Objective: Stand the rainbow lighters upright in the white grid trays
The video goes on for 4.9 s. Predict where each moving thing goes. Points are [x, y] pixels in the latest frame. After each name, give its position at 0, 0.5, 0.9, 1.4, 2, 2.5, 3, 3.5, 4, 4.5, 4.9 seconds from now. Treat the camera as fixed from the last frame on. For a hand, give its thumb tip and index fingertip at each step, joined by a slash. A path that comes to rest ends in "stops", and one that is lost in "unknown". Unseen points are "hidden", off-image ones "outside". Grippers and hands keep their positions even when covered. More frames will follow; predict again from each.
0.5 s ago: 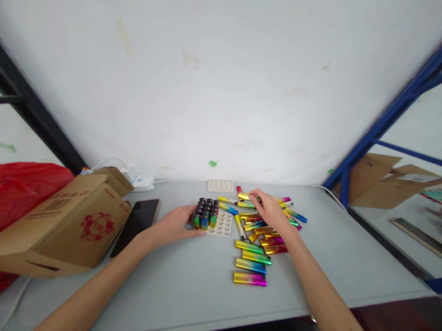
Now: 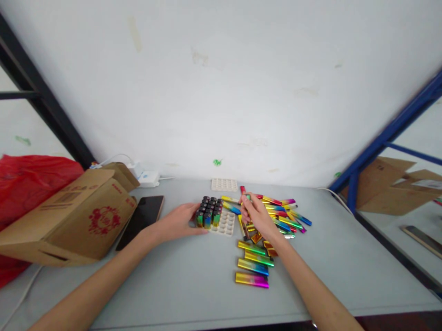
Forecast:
gold-green lighter: [247, 199] [247, 210] [236, 209] [222, 222] [215, 222] stops
gold-blue lighter: [231, 208] [231, 208] [231, 208] [231, 208] [231, 208] [231, 208] [242, 207] [252, 196] [257, 195] [256, 203] [239, 204]
right hand: [242, 197]/[239, 204] [238, 204]/[245, 218] [231, 207]/[232, 217] [217, 223]/[221, 228] [226, 211]/[231, 218] [231, 209]/[229, 204] [238, 211]/[236, 207] [245, 198]/[244, 194] [245, 192]/[245, 203] [243, 197]/[247, 210] [232, 203]/[237, 213]

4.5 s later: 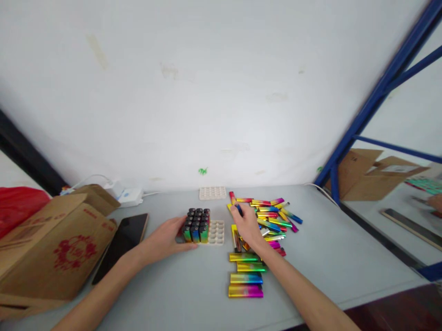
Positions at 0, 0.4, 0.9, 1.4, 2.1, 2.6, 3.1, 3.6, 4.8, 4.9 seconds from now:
gold-blue lighter: [239, 211] [223, 214] [216, 216] [215, 218] [213, 215] stops
gold-green lighter: hidden hidden hidden hidden [247, 215] [247, 203] [242, 203] [235, 216] [214, 222] [214, 221]
right hand: [231, 205]/[237, 217] [220, 212]/[226, 222] [215, 218]/[217, 220] [214, 226]/[216, 222] [243, 218]/[240, 218] [240, 201]/[239, 201] [236, 199]/[236, 208] [232, 204]/[238, 224] [214, 220]/[224, 226] [224, 216]/[231, 227]

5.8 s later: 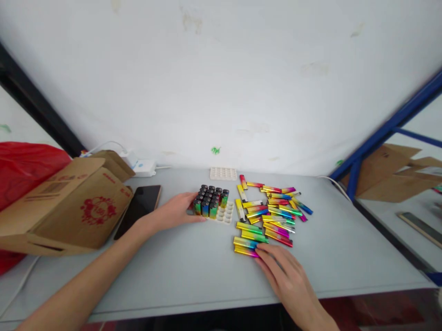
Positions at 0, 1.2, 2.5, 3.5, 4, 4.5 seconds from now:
gold-magenta lighter: [249, 252] [252, 193] [229, 204] [225, 201] stops
gold-red lighter: hidden hidden hidden [271, 181] [254, 187] [255, 194]
right hand: [262, 261]/[252, 251] [249, 178]/[250, 200] [224, 202]/[229, 204] [268, 184]/[267, 183] [249, 184]/[249, 197] [247, 187]/[254, 201]

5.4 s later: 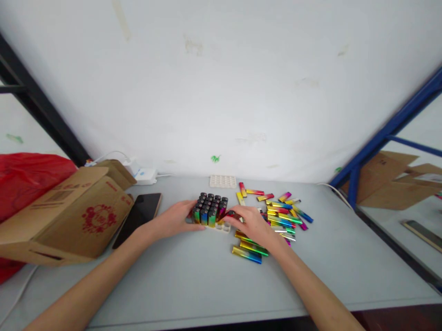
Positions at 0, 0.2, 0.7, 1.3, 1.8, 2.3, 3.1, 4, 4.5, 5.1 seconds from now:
gold-red lighter: [255, 192] [255, 192] [253, 193] [255, 190] [251, 195] [249, 205] [224, 218] [218, 221] stops
gold-blue lighter: [303, 214] [303, 214] [303, 214] [303, 214] [303, 214] [303, 214] [303, 214] [303, 214] [302, 214] [291, 185]
right hand: [223, 218]/[229, 221] [220, 217]/[228, 219] [248, 194]/[245, 194] [252, 191]/[249, 188] [248, 188]/[243, 197] [246, 195]/[249, 213] [221, 219]/[224, 217] [233, 205]/[237, 210] [301, 206]/[300, 200] [284, 184]/[286, 184]

